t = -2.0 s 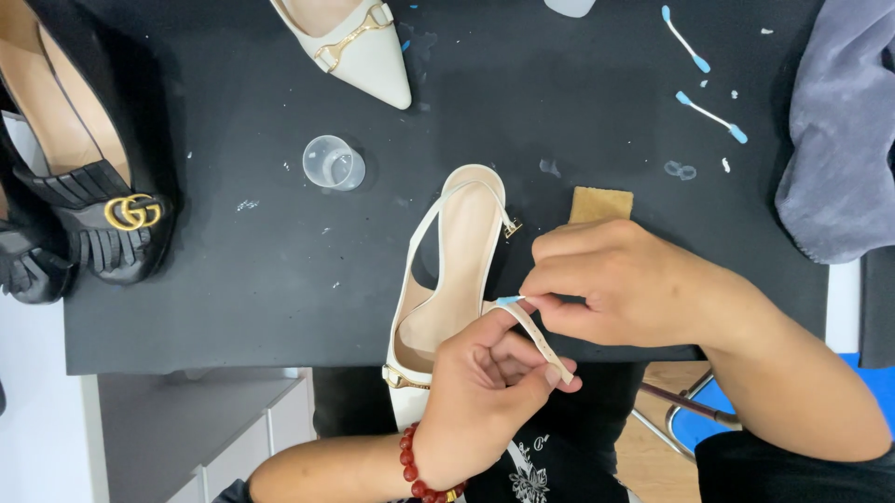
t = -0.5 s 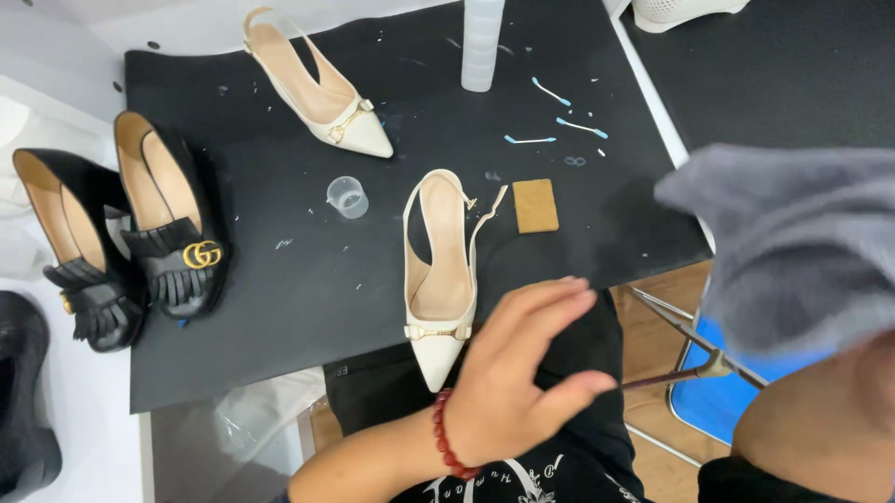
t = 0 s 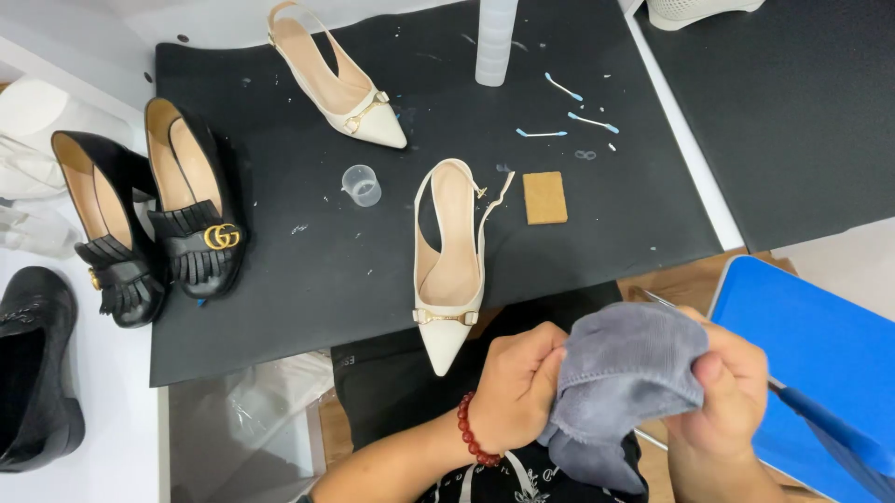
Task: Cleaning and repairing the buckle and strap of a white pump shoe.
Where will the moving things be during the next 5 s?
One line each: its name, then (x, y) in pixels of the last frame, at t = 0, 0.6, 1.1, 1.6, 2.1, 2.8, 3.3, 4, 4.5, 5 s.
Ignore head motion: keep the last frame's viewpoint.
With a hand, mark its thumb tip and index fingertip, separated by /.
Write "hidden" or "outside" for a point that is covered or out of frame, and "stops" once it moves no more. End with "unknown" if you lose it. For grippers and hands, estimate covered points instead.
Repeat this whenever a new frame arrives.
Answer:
white slingback pump: (449, 263) (449, 263) (449, 263) (449, 263) (453, 227) (480, 231) stops
gray cloth: (622, 380) (573, 325) (570, 328) (559, 373) (537, 313) (530, 321) (533, 303) (529, 311) (529, 315) (524, 317)
left hand: (564, 351)/(566, 360) (539, 330)/(539, 318) (560, 364)/(555, 333) (547, 349)/(527, 344) (492, 250)/(490, 233) (489, 261)/(490, 255) (494, 260)/(491, 256) (505, 262)/(500, 257) (507, 266)/(503, 263) (505, 268)/(501, 264)
right hand: (716, 368)/(668, 349) (580, 363)/(566, 331) (580, 336)/(580, 321) (586, 380)/(592, 367) (555, 210)/(527, 212) (509, 248)/(504, 227) (547, 225)/(535, 192) (532, 229)/(530, 223) (537, 221)/(530, 217) (538, 210)/(526, 213)

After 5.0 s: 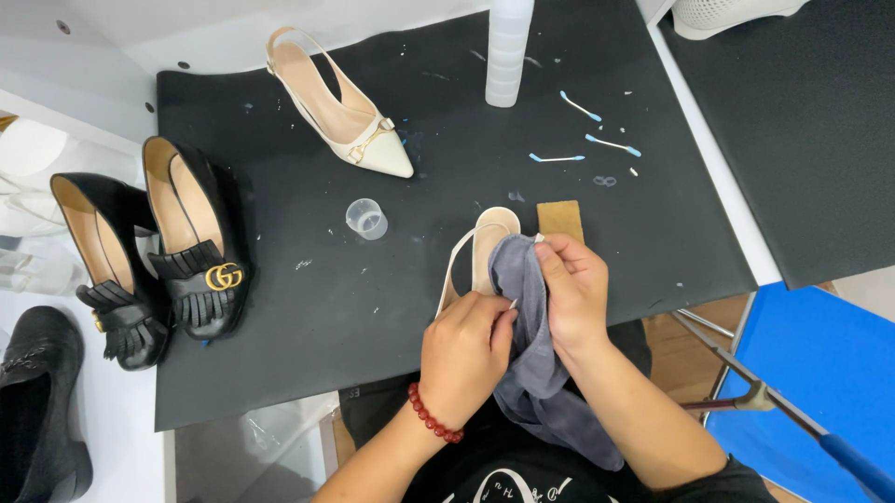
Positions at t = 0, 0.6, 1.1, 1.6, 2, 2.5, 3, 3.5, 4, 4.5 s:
white slingback pump: (480, 277) (482, 278) (488, 277) (480, 267) (455, 293) (460, 291) (460, 289) (456, 295) stops
gray cloth: (534, 356) (745, 285) (766, 160) (706, 123) stops
blue-tipped cotton swab: (557, 159) (557, 159) (557, 159) (532, 156) (536, 129) (524, 135) (521, 134) (522, 132) (503, 118) (419, 165)
small clear plastic cup: (366, 219) (366, 219) (366, 219) (366, 219) (366, 219) (366, 219) (366, 219) (380, 209) (396, 198) (433, 199)
left hand: (511, 313)/(507, 309) (508, 307)/(504, 303) (501, 303)/(494, 303) (507, 300)/(498, 295) (456, 227)/(442, 196) (437, 196)/(432, 188) (435, 193)/(439, 191) (401, 186)/(398, 168) (381, 205)/(370, 165) (425, 182)/(392, 154)
right hand: (545, 246)/(532, 249) outside/(857, 197) (711, 69)/(728, 27) (541, 163)/(537, 158) (545, 141)/(546, 133) (540, 132)/(531, 123) (533, 142)/(532, 132) (529, 147)/(531, 141) (518, 130)/(527, 121) (442, 179)/(439, 164)

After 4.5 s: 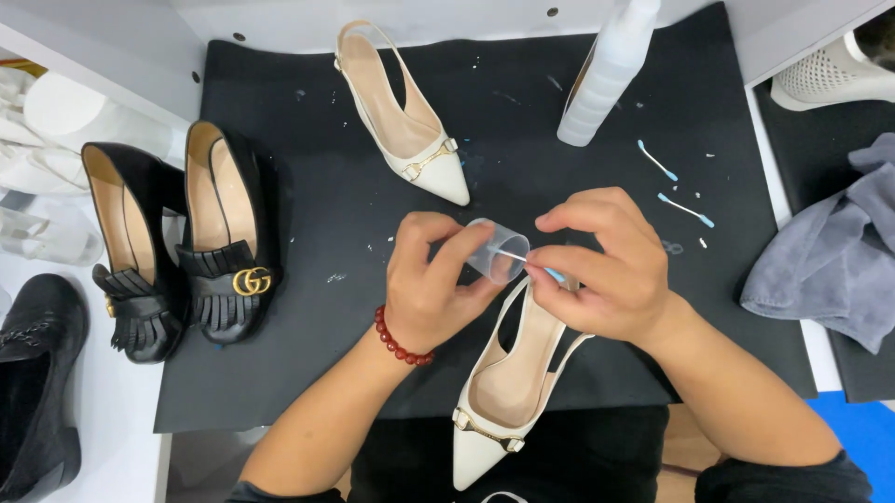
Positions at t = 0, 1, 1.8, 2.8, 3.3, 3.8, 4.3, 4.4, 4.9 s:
blue-tipped cotton swab: (526, 261) (508, 266) (509, 273) (504, 288) (503, 280) (497, 272) (506, 276) stops
small clear plastic cup: (495, 251) (501, 279) (504, 284) (498, 299) (500, 298) (499, 291) (499, 288) (500, 288) (490, 281)
left hand: (507, 254)/(485, 227) (531, 279)/(487, 258) (526, 282)/(499, 261) (533, 302)/(489, 281) (538, 310)/(495, 269) (535, 306)/(494, 265) (524, 292)/(499, 275) (515, 288)/(502, 282) (518, 282)/(488, 271)
right hand: (532, 261)/(539, 252) (518, 281)/(514, 264) (529, 282)/(532, 272) (523, 303)/(526, 287) (519, 291)/(526, 278) (520, 287)/(527, 274) (524, 287)/(520, 272) (521, 289)/(523, 271) (521, 282)/(532, 274)

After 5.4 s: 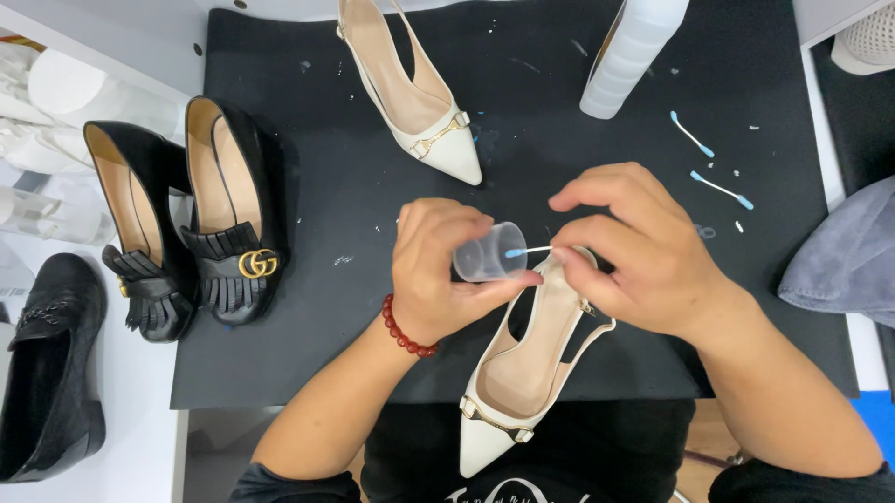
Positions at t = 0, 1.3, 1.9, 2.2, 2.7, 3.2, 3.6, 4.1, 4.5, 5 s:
white slingback pump: (522, 363) (540, 367) (520, 333) (511, 321) (502, 322) (503, 316) (499, 310) (496, 314) stops
blue-tipped cotton swab: (543, 249) (615, 188) (600, 188) (549, 158) (517, 201) (521, 214) (526, 220) (524, 192) (506, 214) (503, 206)
small clear plastic cup: (489, 253) (453, 186) stops
left hand: (540, 277)/(483, 227) (563, 259)/(571, 246) (472, 211)/(484, 195) (458, 207)/(467, 197) (467, 234)/(476, 215) (479, 248)/(485, 233) (482, 248)/(485, 229) (477, 239)/(469, 220) (477, 243)/(466, 225) (469, 224)/(467, 206)
right hand: (561, 254)/(569, 244) (622, 196)/(599, 188) (609, 205)/(621, 164) (549, 166)/(553, 146) (530, 203)/(530, 183) (532, 214)/(536, 194) (541, 222)/(549, 203) (537, 198)/(521, 196) (508, 222)/(514, 211) (500, 221)/(505, 205)

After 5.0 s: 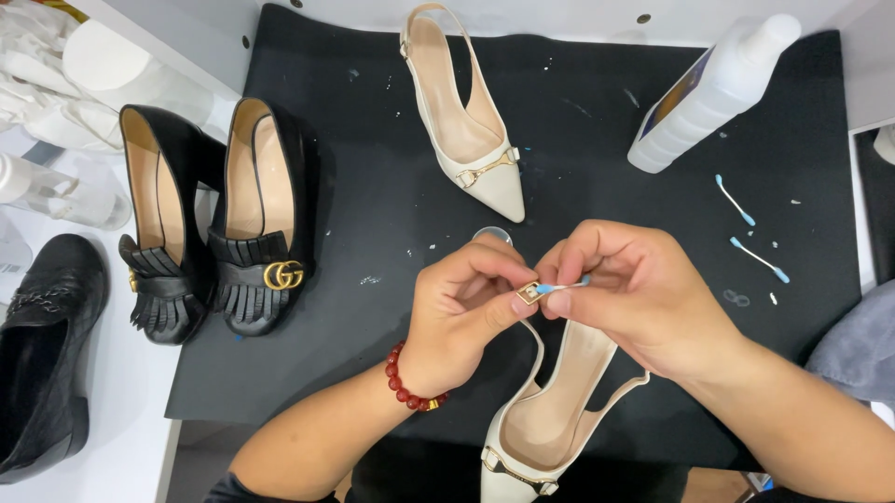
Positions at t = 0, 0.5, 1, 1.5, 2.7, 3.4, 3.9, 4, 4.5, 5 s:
blue-tipped cotton swab: (564, 285) (561, 285) (558, 286) (559, 290) (562, 277) (591, 262) (611, 289) (619, 284) (601, 275) (578, 284)
left hand: (527, 300)/(527, 280) (523, 298)/(516, 283) (519, 294)/(518, 264) (528, 300)/(532, 276) (518, 292)/(515, 283) (515, 306)/(522, 279) (529, 311)/(521, 279) (522, 297)/(518, 253) (509, 280)/(521, 271) (510, 285)/(522, 276)
right hand: (558, 300)/(566, 284) (561, 293)/(569, 282) (560, 298)/(566, 282) (551, 301)/(559, 285) (553, 284)/(564, 270) (591, 279)/(595, 255) (623, 297)/(632, 276) (630, 294)/(645, 268) (606, 284)/(615, 260) (587, 292)/(594, 275)

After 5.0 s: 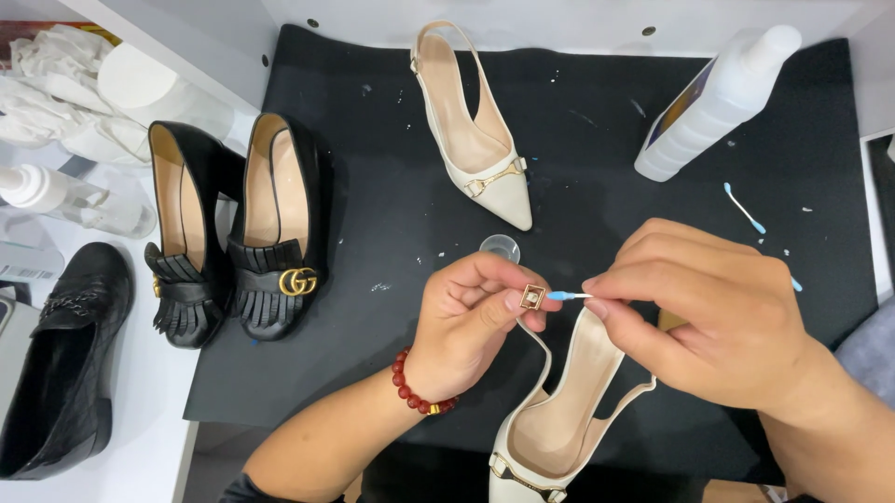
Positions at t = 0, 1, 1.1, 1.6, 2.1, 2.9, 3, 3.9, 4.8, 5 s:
blue-tipped cotton swab: (582, 295) (576, 293) (575, 292) (590, 300) (577, 303) (568, 303) (572, 304) (571, 314) (568, 307) (569, 298)
left hand: (517, 295)/(529, 287) (517, 303)/(528, 284) (516, 298)/(529, 280) (521, 298)/(532, 274) (531, 319)/(545, 300) (538, 328)/(546, 307) (539, 330)/(550, 309) (538, 325)/(548, 304) (523, 310)/(536, 296) (524, 309)/(534, 295)
right hand: (591, 302)/(597, 286) (588, 295)/(588, 278) (589, 297)/(589, 279) (614, 323)/(610, 302) (593, 302)/(596, 289) (586, 303)/(589, 284) (588, 305)/(591, 289) (582, 316)/(588, 295) (587, 300)/(588, 286) (586, 300)/(587, 283)

